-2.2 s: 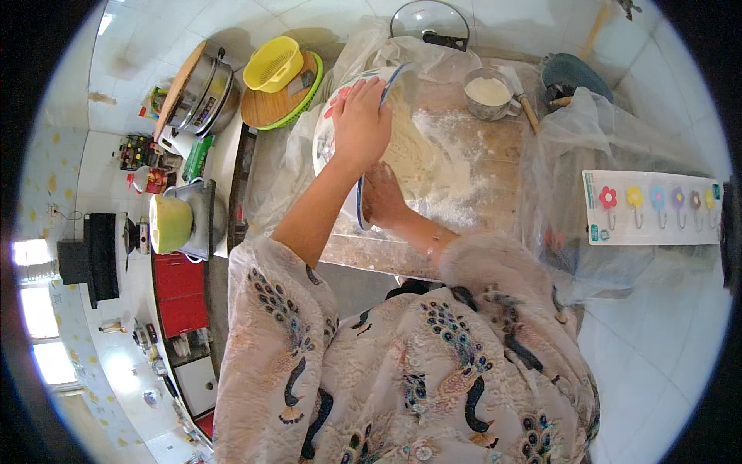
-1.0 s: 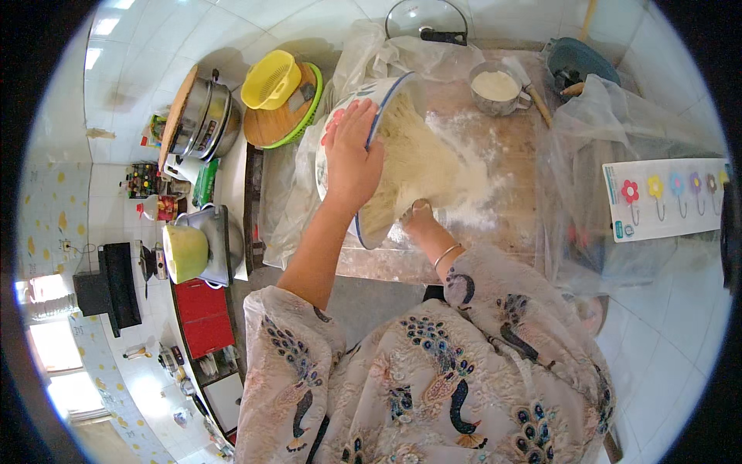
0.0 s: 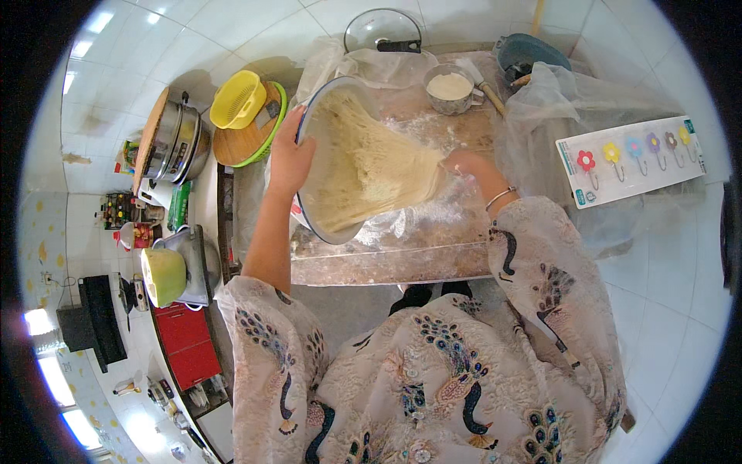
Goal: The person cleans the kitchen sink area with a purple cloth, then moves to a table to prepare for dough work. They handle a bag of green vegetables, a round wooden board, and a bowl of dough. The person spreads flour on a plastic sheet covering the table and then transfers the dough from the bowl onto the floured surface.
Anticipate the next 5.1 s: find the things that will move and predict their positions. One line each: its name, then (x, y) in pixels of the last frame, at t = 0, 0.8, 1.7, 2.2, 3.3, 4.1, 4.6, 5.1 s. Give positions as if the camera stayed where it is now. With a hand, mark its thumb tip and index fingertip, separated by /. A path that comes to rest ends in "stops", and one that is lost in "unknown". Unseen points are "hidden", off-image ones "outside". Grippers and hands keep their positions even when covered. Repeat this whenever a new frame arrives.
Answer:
white enamel basin with blue rim and flower pattern: (336, 160) (330, 158) (336, 161) (314, 162) (302, 187) (308, 177) (309, 181) (304, 192)
large lump of pale dough: (383, 168) (387, 179) (390, 178) (390, 171) (398, 172) (398, 172) (398, 172) (392, 176)
left hand: (309, 141)/(304, 112) (314, 158)/(312, 123) (313, 148)/(311, 117) (326, 189)/(326, 148) (285, 201)/(274, 169) (259, 202)/(250, 177) (265, 190)/(257, 166) (271, 188)/(261, 167)
right hand: (444, 163)/(445, 162) (366, 201)/(362, 192) (385, 231)/(373, 238) (382, 171)/(362, 162) (357, 97)/(360, 95) (462, 101)/(462, 90) (476, 124)/(478, 121) (413, 170)/(405, 155)

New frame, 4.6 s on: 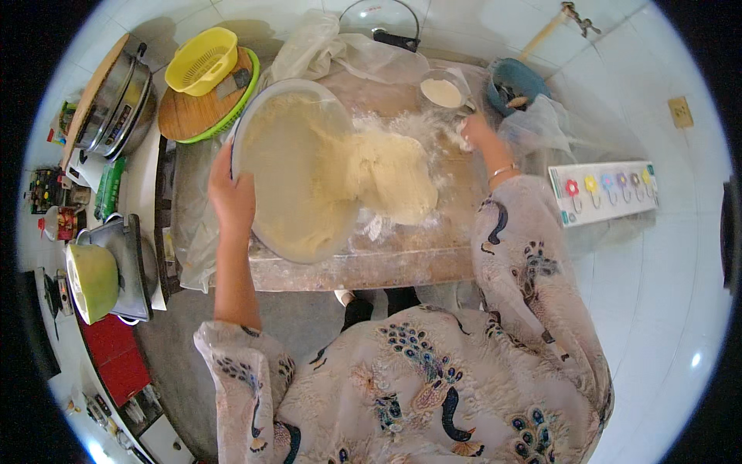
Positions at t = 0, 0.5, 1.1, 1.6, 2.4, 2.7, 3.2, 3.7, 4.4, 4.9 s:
white enamel basin with blue rim and flower pattern: (296, 172) (288, 185) (280, 175) (277, 179) (271, 200) (266, 207) stops
large lump of pale dough: (387, 174) (374, 174) (374, 151) (389, 168) (387, 170) (377, 152) (389, 160) (390, 174) (387, 167) (391, 175)
left hand: (237, 177)/(229, 145) (244, 176)/(234, 146) (237, 181)/(228, 147) (218, 190)/(208, 162) (224, 232)/(206, 210) (224, 244)/(206, 222) (226, 245)/(207, 225) (212, 248)/(196, 232) (211, 251)/(195, 237) (216, 256)/(201, 243)
right hand: (452, 132)/(454, 129) (396, 170)/(388, 154) (319, 185)/(320, 165) (367, 186)/(351, 179) (336, 159)/(331, 148) (324, 157)/(328, 155) (369, 194)/(369, 191) (382, 142)/(382, 135) (334, 147)/(332, 146) (381, 181)/(375, 178)

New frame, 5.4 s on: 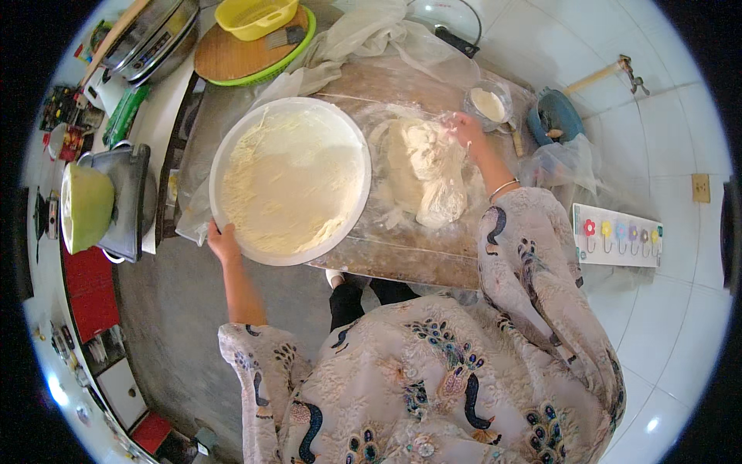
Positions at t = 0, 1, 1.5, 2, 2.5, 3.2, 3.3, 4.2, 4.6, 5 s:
white enamel basin with blue rim and flower pattern: (291, 181) (278, 185) (289, 174) (281, 183) (277, 195) stops
large lump of pale dough: (427, 171) (427, 171) (427, 171) (427, 171) (427, 171) (414, 165) (416, 164) (413, 163) (405, 168) (418, 158)
left hand: (229, 224)/(220, 213) (247, 238)/(219, 230) (363, 224)/(363, 194) (342, 222)/(353, 187) (342, 230)/(350, 205) (345, 231)/(348, 209) (346, 229)/(348, 208) (345, 228)/(339, 207) (334, 228)/(326, 208) (325, 236)/(314, 219)
right hand: (444, 129)/(441, 122) (483, 109)/(486, 98) (483, 116)/(482, 111) (475, 95)/(470, 85) (504, 171)/(500, 166) (436, 203)/(463, 178) (441, 183)/(470, 164) (445, 147)/(444, 131) (406, 159)/(397, 151) (359, 154)/(352, 149)

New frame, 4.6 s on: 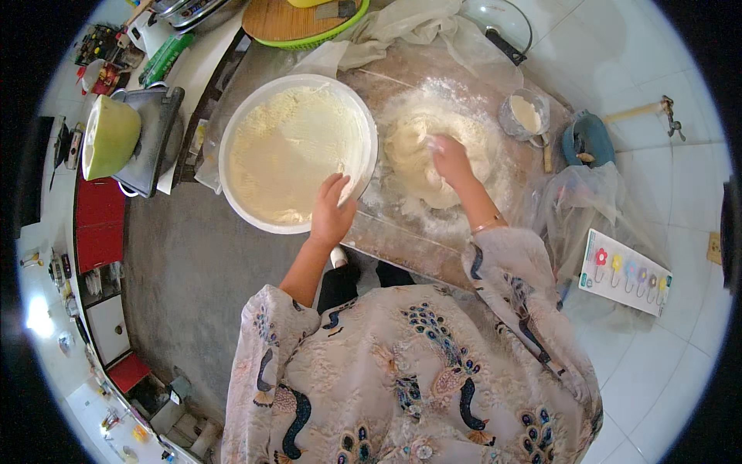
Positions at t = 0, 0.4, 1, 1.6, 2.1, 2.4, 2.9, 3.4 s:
large lump of pale dough: (431, 155) (446, 149) stops
left hand: (349, 199)/(346, 178) (338, 206)/(332, 187) (336, 206)/(331, 187) (334, 204)/(328, 185) (335, 204)/(330, 186) (331, 202)/(325, 185) (316, 199)/(314, 182) (244, 168)/(240, 154)
right hand: (434, 148)/(427, 138) (389, 133)/(383, 127) (378, 116)/(375, 113) (388, 131)/(382, 125) (392, 155)/(386, 151) (388, 162)/(382, 157) (384, 171)/(381, 164) (391, 165)/(391, 161)

